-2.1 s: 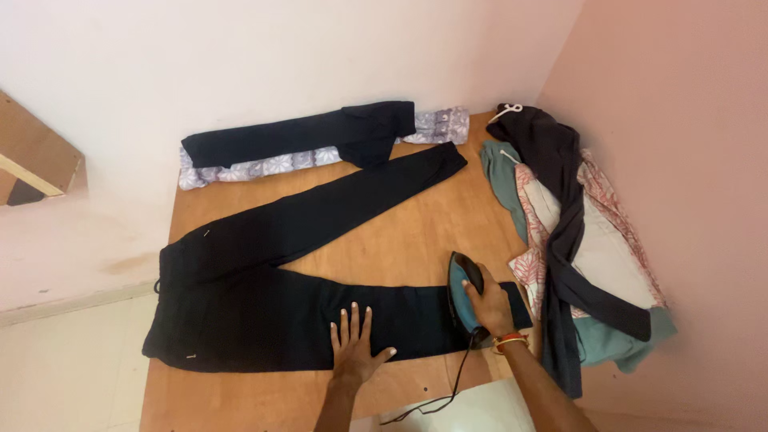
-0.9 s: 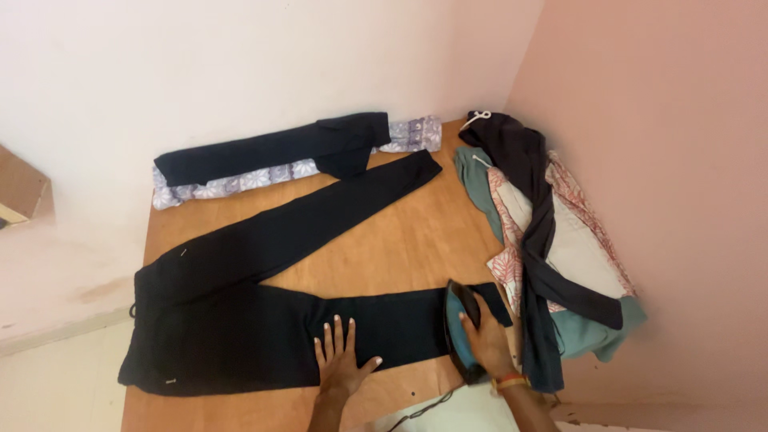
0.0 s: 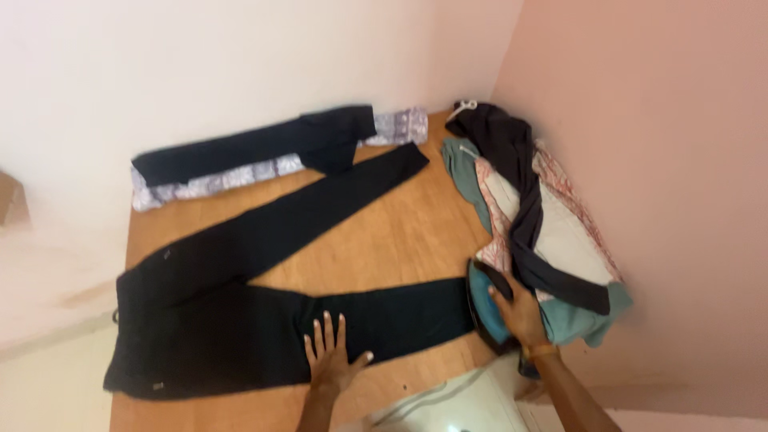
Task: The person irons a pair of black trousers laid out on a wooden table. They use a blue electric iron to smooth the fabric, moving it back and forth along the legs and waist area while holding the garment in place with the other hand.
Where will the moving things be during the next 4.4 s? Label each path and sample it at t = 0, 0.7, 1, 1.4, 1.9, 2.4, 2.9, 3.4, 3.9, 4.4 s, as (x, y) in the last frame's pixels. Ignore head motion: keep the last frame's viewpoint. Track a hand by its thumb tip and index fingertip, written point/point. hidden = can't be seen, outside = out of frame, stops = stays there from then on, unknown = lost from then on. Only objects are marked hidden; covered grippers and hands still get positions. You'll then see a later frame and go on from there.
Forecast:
blue and black electric iron: (491, 305) (491, 299) (486, 306) (487, 302) (390, 245) (316, 217) (310, 201) (319, 203) stops
black trousers: (240, 254) (240, 254) (240, 254) (240, 254) (240, 254) (240, 254) (240, 254) (255, 254) (261, 258) (264, 257)
left hand: (372, 355)/(339, 316) (374, 356)/(341, 317) (367, 359)/(336, 319) (367, 354)/(339, 321) (343, 317)/(330, 304) (292, 253)/(278, 236) (294, 258)/(278, 238) (239, 256)/(220, 243) (223, 278)/(193, 259) (235, 266)/(209, 250)
right hand: (490, 289)/(494, 278) (491, 284)/(495, 271) (487, 290)/(495, 275) (487, 290)/(494, 273) (386, 236)/(390, 212) (310, 205)/(318, 194) (304, 190)/(310, 180) (368, 170)/(379, 153) (393, 197)/(407, 173) (380, 196)/(392, 179)

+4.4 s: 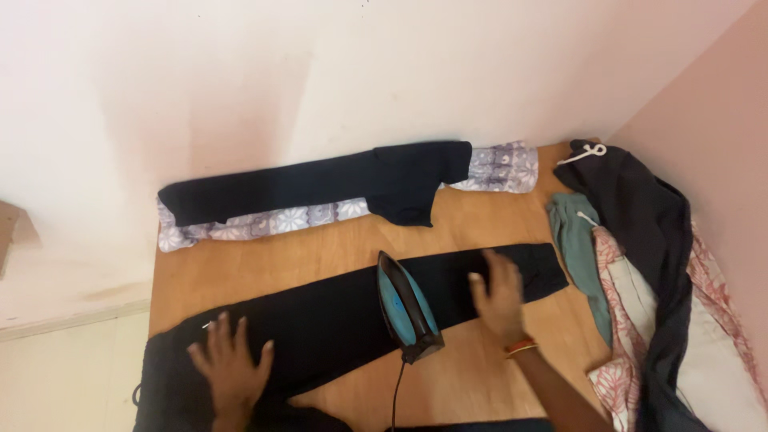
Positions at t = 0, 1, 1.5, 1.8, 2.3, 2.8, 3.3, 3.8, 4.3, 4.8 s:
blue and black electric iron: (406, 307) (447, 298) (484, 302) (469, 301) (514, 288) (515, 290) (427, 322) (379, 334) (437, 322) (367, 306)
left hand: (270, 341)/(239, 315) (377, 323)/(355, 287) (377, 332)/(355, 293) (376, 330)/(354, 292) (375, 331)/(353, 293) (371, 333)/(353, 296) (253, 363)/(233, 329) (253, 362)/(233, 329) (263, 349)/(243, 323) (285, 338)/(268, 308)
right hand: (469, 273)/(487, 247) (444, 272)/(452, 254) (479, 276)/(489, 254) (466, 279)/(475, 260) (514, 264)/(525, 249) (511, 262)/(520, 246) (420, 331)/(396, 315) (370, 346)/(350, 330) (427, 332)/(431, 315) (354, 313)/(367, 298)

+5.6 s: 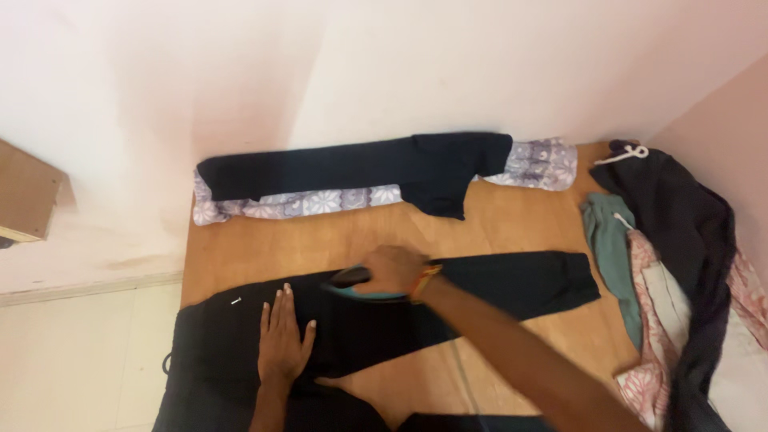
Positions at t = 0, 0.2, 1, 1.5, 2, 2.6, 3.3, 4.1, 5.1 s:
blue and black electric iron: (372, 284) (356, 282) (394, 294) (493, 316) (402, 351) (532, 353) (563, 315) (560, 334) (528, 335)
left hand: (312, 320)/(289, 289) (312, 321)/(294, 291) (307, 320)/(297, 291) (308, 321)/(299, 290) (311, 317)/(301, 288) (476, 322)/(473, 287) (490, 327)/(485, 290) (566, 296)/(562, 270) (473, 307)/(468, 272)
right hand: (359, 289)/(367, 276) (339, 287)/(350, 267) (385, 303)/(402, 291) (492, 327)/(501, 306) (398, 366)/(410, 349) (535, 325)/(538, 342) (566, 285)/(573, 303) (566, 302)/(572, 307) (519, 312)/(527, 315)

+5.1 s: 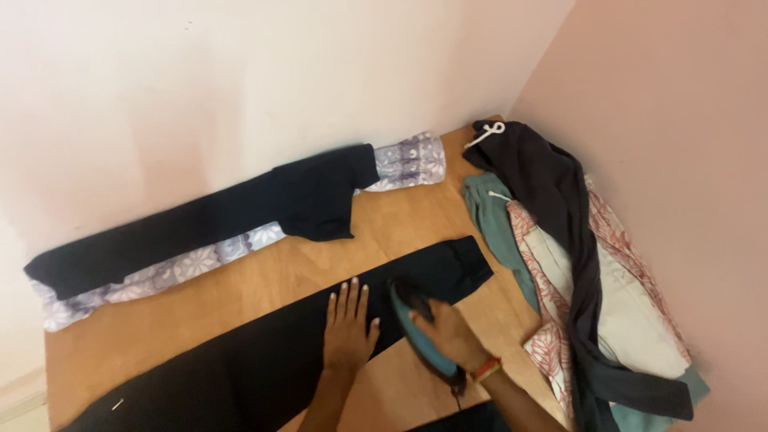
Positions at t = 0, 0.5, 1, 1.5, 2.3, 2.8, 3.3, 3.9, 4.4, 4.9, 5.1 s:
blue and black electric iron: (425, 330) (414, 324) (247, 365) (230, 357) (197, 401) (321, 377) (224, 417) outside outside outside (164, 429)
left hand: (376, 318)/(363, 285) (266, 358)/(249, 325) (157, 414)/(125, 384) (142, 424)/(109, 392) outside/(127, 411) outside outside outside outside outside outside
right hand: (410, 311)/(422, 310) (392, 313)/(406, 310) (225, 375)/(248, 355) (215, 367)/(238, 345) (170, 415)/(201, 388) (319, 394)/(339, 373) outside/(226, 413) outside/(187, 430) outside outside/(201, 429) outside/(164, 416)

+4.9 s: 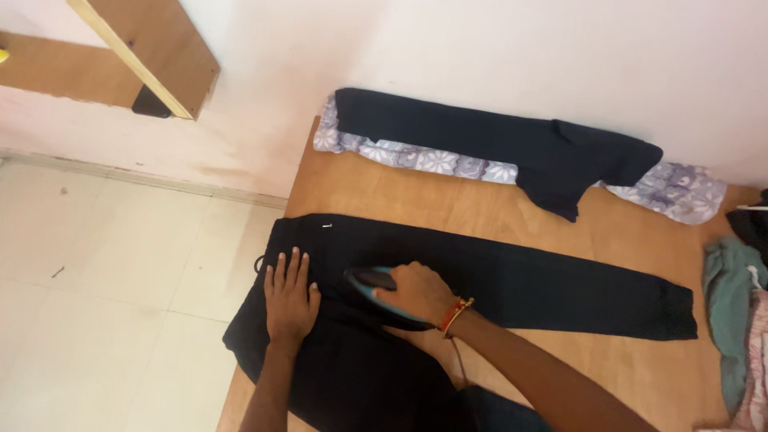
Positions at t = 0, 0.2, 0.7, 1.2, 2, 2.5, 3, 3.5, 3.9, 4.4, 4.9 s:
blue and black electric iron: (386, 295) (375, 272) (359, 262) (357, 247) (336, 265) (345, 285) (355, 280) (359, 303) (376, 307) (508, 338) (713, 363)
left hand: (314, 284)/(306, 255) (313, 285)/(304, 256) (310, 285)/(300, 254) (312, 287)/(316, 259) (299, 302)/(253, 270) (316, 325)/(320, 296) (327, 344)/(328, 323) (326, 343)/(324, 321) (322, 347)/(320, 325) (398, 304)/(398, 289) (573, 331)/(586, 304)
right hand: (375, 295)/(394, 291) (354, 263)/(375, 263) (343, 254)/(365, 257) (348, 247)/(371, 243) (322, 266)/(345, 258) (336, 291)/(355, 280) (346, 283)/(365, 273) (350, 309)/(367, 294) (367, 308)/(386, 299) (503, 316)/(509, 328) (720, 332)/(715, 357)

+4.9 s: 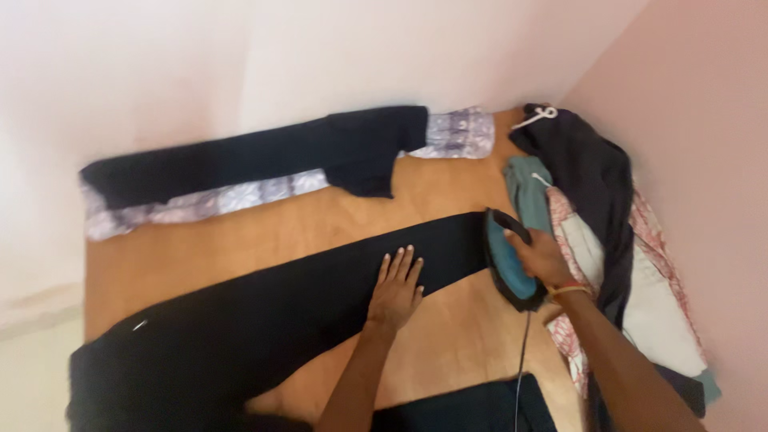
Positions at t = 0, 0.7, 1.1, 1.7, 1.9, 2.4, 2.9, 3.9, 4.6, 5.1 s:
blue and black electric iron: (511, 259) (531, 206) (546, 205) (563, 201) (582, 221) (684, 314) (594, 309) (590, 252) stops
black trousers: (254, 332) (254, 332) (254, 332) (254, 332) (254, 332) (254, 332) (254, 332) (254, 340) (368, 409) (249, 232)
left hand: (420, 286)/(419, 258) (426, 284)/(434, 254) (424, 282)/(433, 253) (427, 281)/(424, 247) (427, 281)/(425, 246) (435, 331)/(428, 304) (399, 396)/(400, 370) (145, 339)/(140, 311) (136, 365)/(131, 352) (80, 230)/(87, 218)
right hand: (509, 230)/(517, 250) (491, 206)/(502, 229) (497, 210)/(505, 231) (495, 208)/(505, 231) (499, 215)/(506, 236) (550, 290)/(548, 285) (531, 303)/(538, 296) (474, 228)/(460, 208) (491, 283)/(482, 268) (501, 142)/(496, 129)

